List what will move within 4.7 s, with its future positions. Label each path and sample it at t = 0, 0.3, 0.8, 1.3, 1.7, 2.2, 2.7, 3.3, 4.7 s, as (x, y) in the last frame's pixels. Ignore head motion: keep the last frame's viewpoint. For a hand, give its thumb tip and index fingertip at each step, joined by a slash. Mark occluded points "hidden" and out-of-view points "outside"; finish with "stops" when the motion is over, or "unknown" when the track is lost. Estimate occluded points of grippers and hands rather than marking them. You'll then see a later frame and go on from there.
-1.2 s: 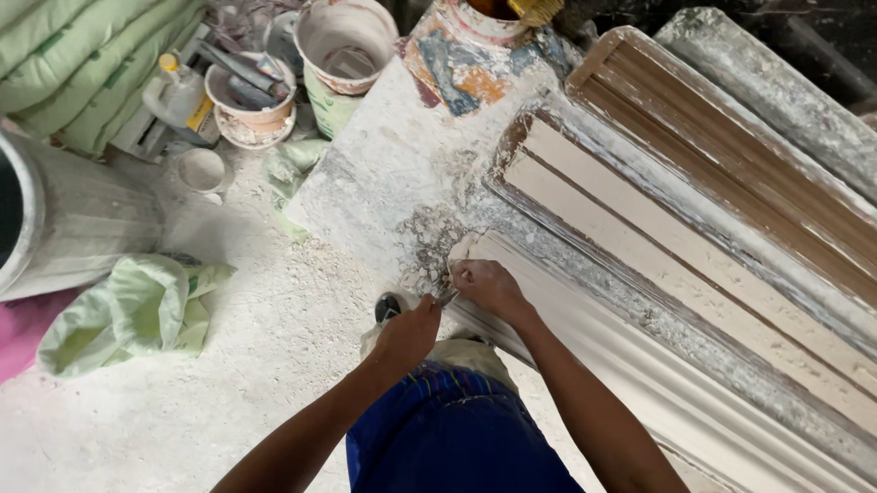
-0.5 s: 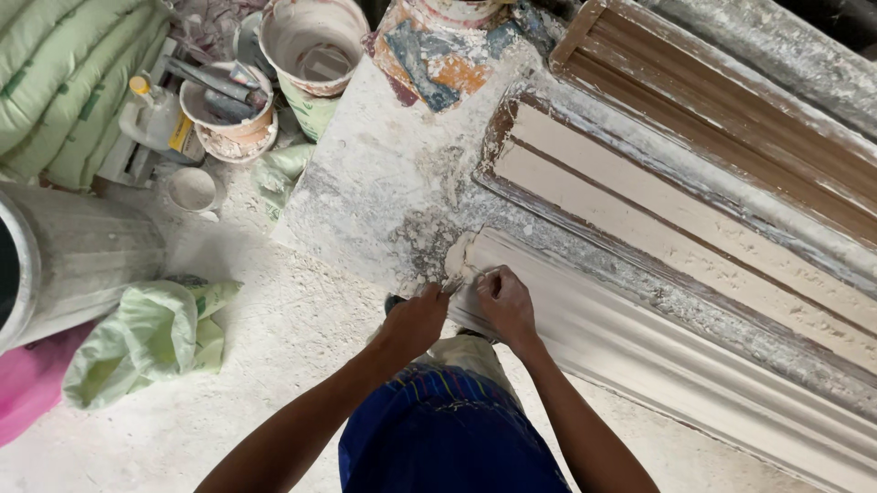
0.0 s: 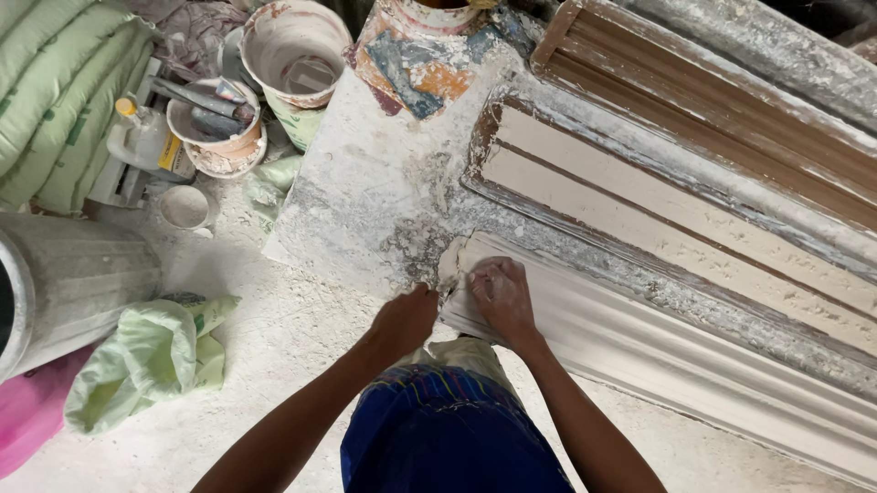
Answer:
metal scraper with purple patterned handle: (441, 294) (451, 278) (448, 292) (446, 305) (444, 315) (456, 242) (393, 225) (310, 203) (431, 254)
left hand: (428, 312)/(427, 306) (441, 293)/(437, 293) (470, 291)/(463, 290) (462, 295)/(461, 291) (475, 284)/(467, 281) (478, 237)/(470, 236) (507, 249)/(497, 247) (309, 202)/(287, 193) (436, 291)/(428, 278)
right hand: (474, 280)/(478, 276) (476, 287)/(483, 283) (483, 288)/(487, 281) (491, 294)/(493, 288) (489, 294)/(495, 287) (484, 292)/(491, 288) (482, 290)/(491, 271) (511, 311)/(509, 296) (479, 325)/(488, 319)

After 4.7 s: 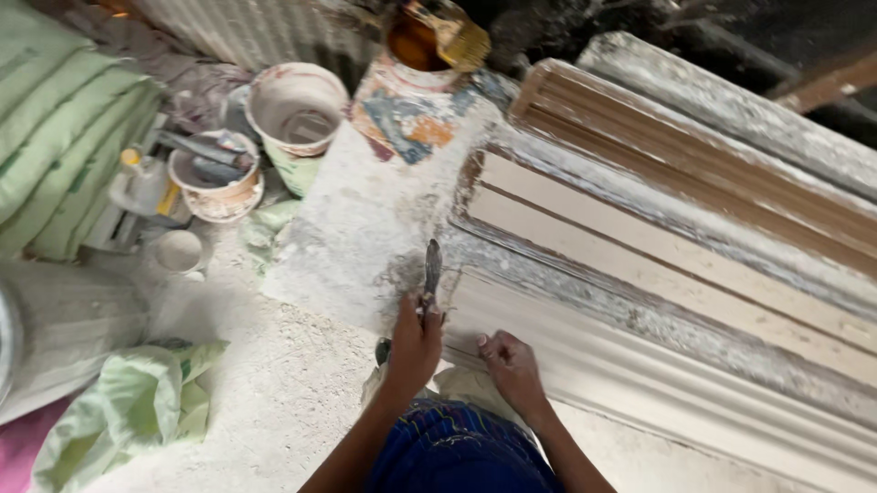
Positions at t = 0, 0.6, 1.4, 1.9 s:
metal scraper with purple patterned handle: (430, 278) (582, 307) (578, 289) (470, 236)
left hand: (435, 312)/(427, 300) (558, 321)/(562, 294) (541, 297)/(538, 277) (482, 252)/(485, 255)
right hand: (476, 345)/(484, 340) (589, 326)/(589, 304) (574, 296)/(558, 275) (498, 275)/(496, 238)

